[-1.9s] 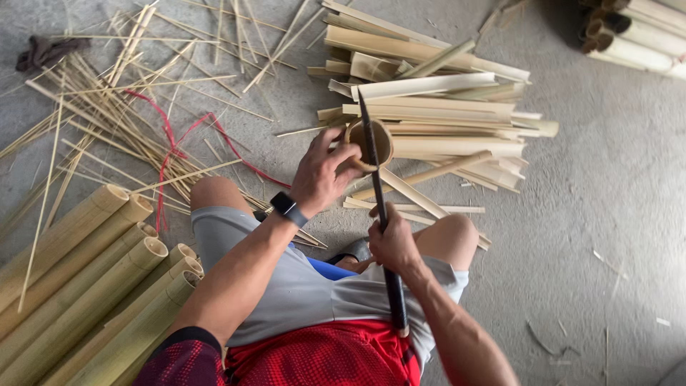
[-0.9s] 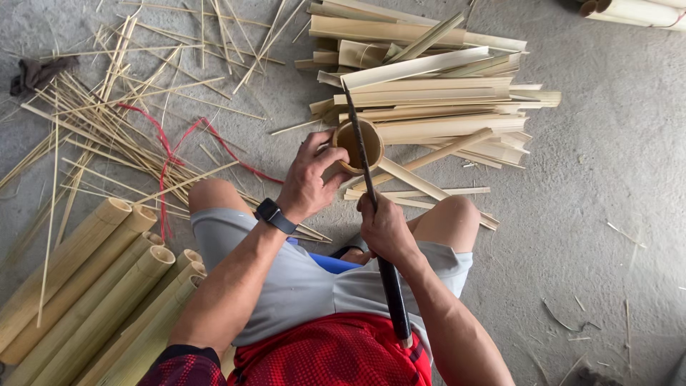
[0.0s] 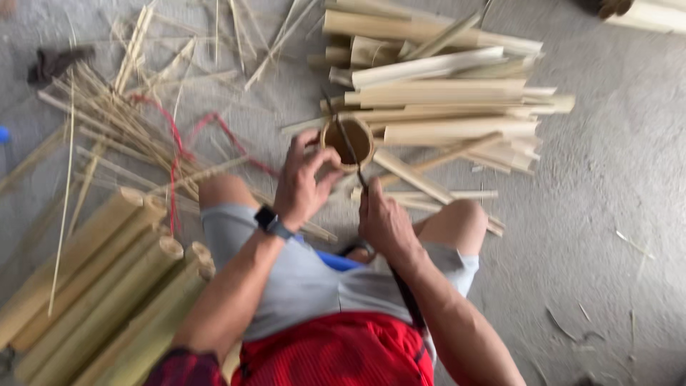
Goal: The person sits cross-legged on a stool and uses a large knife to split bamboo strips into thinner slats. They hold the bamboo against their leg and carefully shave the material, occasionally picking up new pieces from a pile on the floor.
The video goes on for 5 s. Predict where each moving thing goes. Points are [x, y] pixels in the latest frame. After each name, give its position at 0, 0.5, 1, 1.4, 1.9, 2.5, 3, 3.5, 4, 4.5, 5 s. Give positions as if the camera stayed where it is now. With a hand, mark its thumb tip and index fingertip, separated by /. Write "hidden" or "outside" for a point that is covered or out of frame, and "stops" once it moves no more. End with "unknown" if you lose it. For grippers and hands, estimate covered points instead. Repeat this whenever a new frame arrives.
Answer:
large black-handled knife: [370, 200] [430, 176] [454, 231] [393, 231] [360, 225] [362, 225] [357, 234] [354, 229] stops
bamboo section being split: [346, 143] [389, 118] [303, 143] [303, 153] [315, 165] [317, 162] [310, 161] stops
pale curved bamboo half: hidden [429, 104] [413, 146] stops
left hand: [343, 173]/[333, 159] [395, 143]/[388, 125] [313, 168]/[297, 151] [320, 169]/[317, 163] [336, 190]/[332, 181] [339, 190]/[339, 182] [322, 182]/[328, 174] [325, 189]/[330, 179] [322, 192]/[330, 180] [318, 192]/[326, 181] [321, 186]/[324, 180]
right hand: [360, 206]/[368, 199] [429, 195]/[439, 189] [456, 218]/[442, 223] [383, 216]/[377, 189] [348, 214]/[350, 170] [352, 221]/[350, 178] [342, 213]/[341, 176] [345, 226]/[346, 170] [342, 226]/[343, 172] [338, 226]/[336, 177] [344, 221]/[349, 169]

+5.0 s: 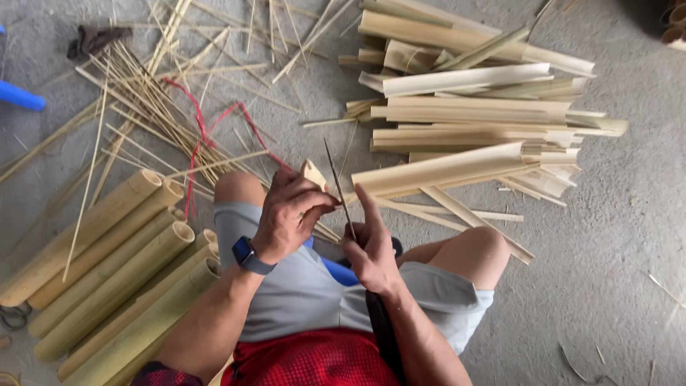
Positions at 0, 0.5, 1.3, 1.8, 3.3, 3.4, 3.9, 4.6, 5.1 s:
large black-handled knife: [359, 253] [352, 257] [355, 259] [348, 263] [388, 256] [420, 261] [398, 258] [359, 260] [357, 258]
bamboo section being split: [315, 182] [315, 191] [309, 195] [311, 205] [323, 194] [320, 191] [323, 203] stops
left hand: [328, 210]/[331, 205] [331, 217]/[335, 208] [326, 214]/[329, 209] [323, 226]/[333, 218] [339, 208]/[338, 204] [336, 206]/[336, 203] [330, 212]/[334, 208] [331, 218]/[342, 212] [325, 210]/[324, 205]
right hand: [349, 247]/[361, 192] [342, 252]/[362, 190] [345, 248]/[363, 190] [339, 257]/[373, 194] [374, 221]/[383, 203] [420, 215]/[425, 210] [381, 236]/[383, 191] [344, 249]/[349, 198] [344, 233]/[350, 192]

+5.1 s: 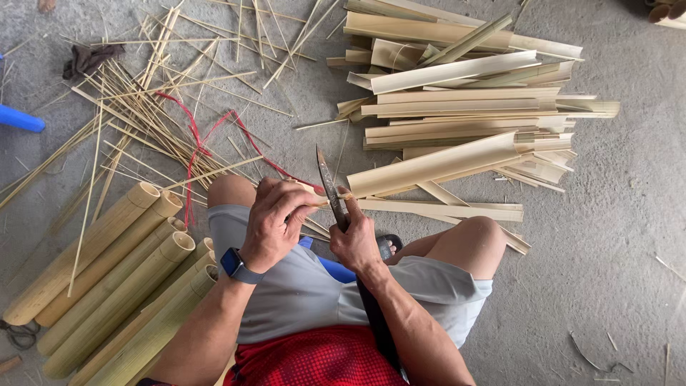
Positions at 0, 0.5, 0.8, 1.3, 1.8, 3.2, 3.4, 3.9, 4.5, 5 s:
large black-handled knife: [354, 252] [343, 253] [343, 252] [338, 246] [348, 252] [342, 252] [343, 253] [347, 246] [341, 246] [340, 252]
left hand: [316, 204]/[314, 198] [315, 214]/[323, 206] [314, 215]/[321, 206] [308, 206]/[313, 201] [313, 210]/[309, 201] [319, 215]/[320, 207] [316, 226]/[317, 219] [313, 203]/[315, 196] [315, 211]/[315, 203] [311, 222]/[313, 217]
right hand: [340, 227]/[344, 187] [333, 246]/[344, 190] [331, 247]/[340, 189] [326, 236]/[329, 182] [333, 226]/[339, 185] [331, 247]/[345, 184] [335, 252]/[350, 187] [330, 228]/[347, 176] [331, 238]/[355, 178] [334, 257]/[361, 192]

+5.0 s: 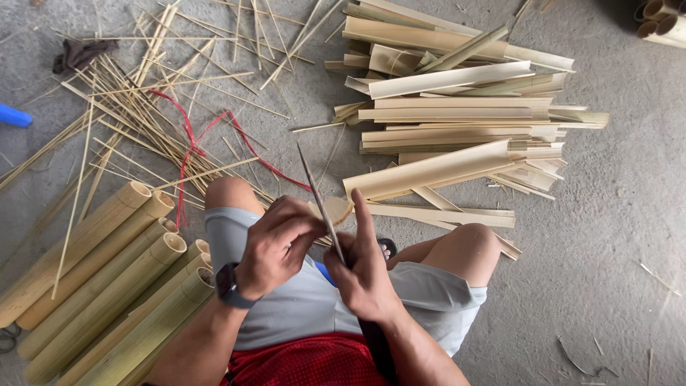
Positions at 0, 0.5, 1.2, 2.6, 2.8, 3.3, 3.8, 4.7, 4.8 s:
large black-handled knife: [343, 259] [347, 263] [403, 275] [345, 262] [346, 266] [350, 263] [344, 257] [347, 264] [347, 256]
left hand: [316, 230]/[319, 225] [316, 216]/[313, 211] [323, 210]/[319, 204] [320, 221]/[324, 214] [320, 225]/[324, 220] [322, 216]/[323, 209] [323, 219]/[324, 213] [314, 215]/[314, 207] [312, 216]/[315, 206]
right hand: [337, 264]/[364, 201] [332, 237]/[352, 194] [400, 225]/[412, 202] [333, 252]/[335, 203] [341, 267]/[342, 216] [336, 234]/[339, 195] [336, 252]/[346, 197] [331, 235]/[336, 196] [335, 243]/[347, 196]

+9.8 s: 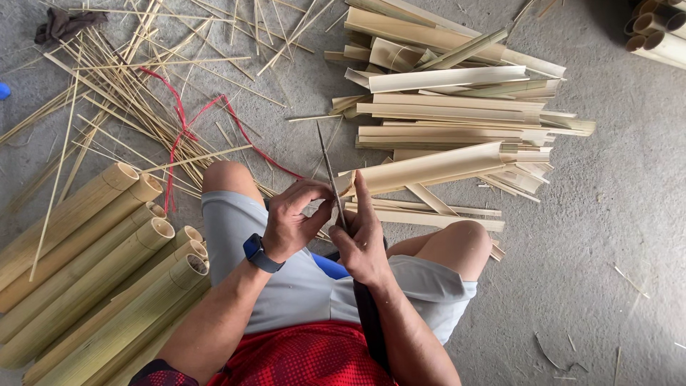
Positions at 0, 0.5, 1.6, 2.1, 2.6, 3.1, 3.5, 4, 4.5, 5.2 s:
large black-handled knife: [348, 236] [342, 236] [353, 264] [348, 257] [349, 246] [351, 254] [378, 250] [427, 224] [434, 242] [485, 216]
bamboo section being split: [334, 194] [328, 191] [346, 191] [351, 185] [360, 199] [340, 185] [372, 229] [442, 194] [421, 209] [421, 209]
left hand: [327, 202]/[330, 193] [323, 203]/[324, 191] [349, 194]/[346, 189] [347, 194]/[342, 192] [348, 203]/[346, 200] [331, 195]/[324, 198] [371, 264]/[368, 246] [293, 86]/[260, 20] [339, 189]/[332, 172] [382, 204]/[380, 189]
right hand: [339, 233]/[365, 176] [334, 232]/[362, 174] [329, 214]/[338, 201] [314, 214]/[312, 203] [321, 203]/[320, 204] [328, 228]/[330, 239] [355, 218]/[352, 226] [445, 215]/[435, 207] [459, 210]/[445, 200] [469, 217]/[456, 215]

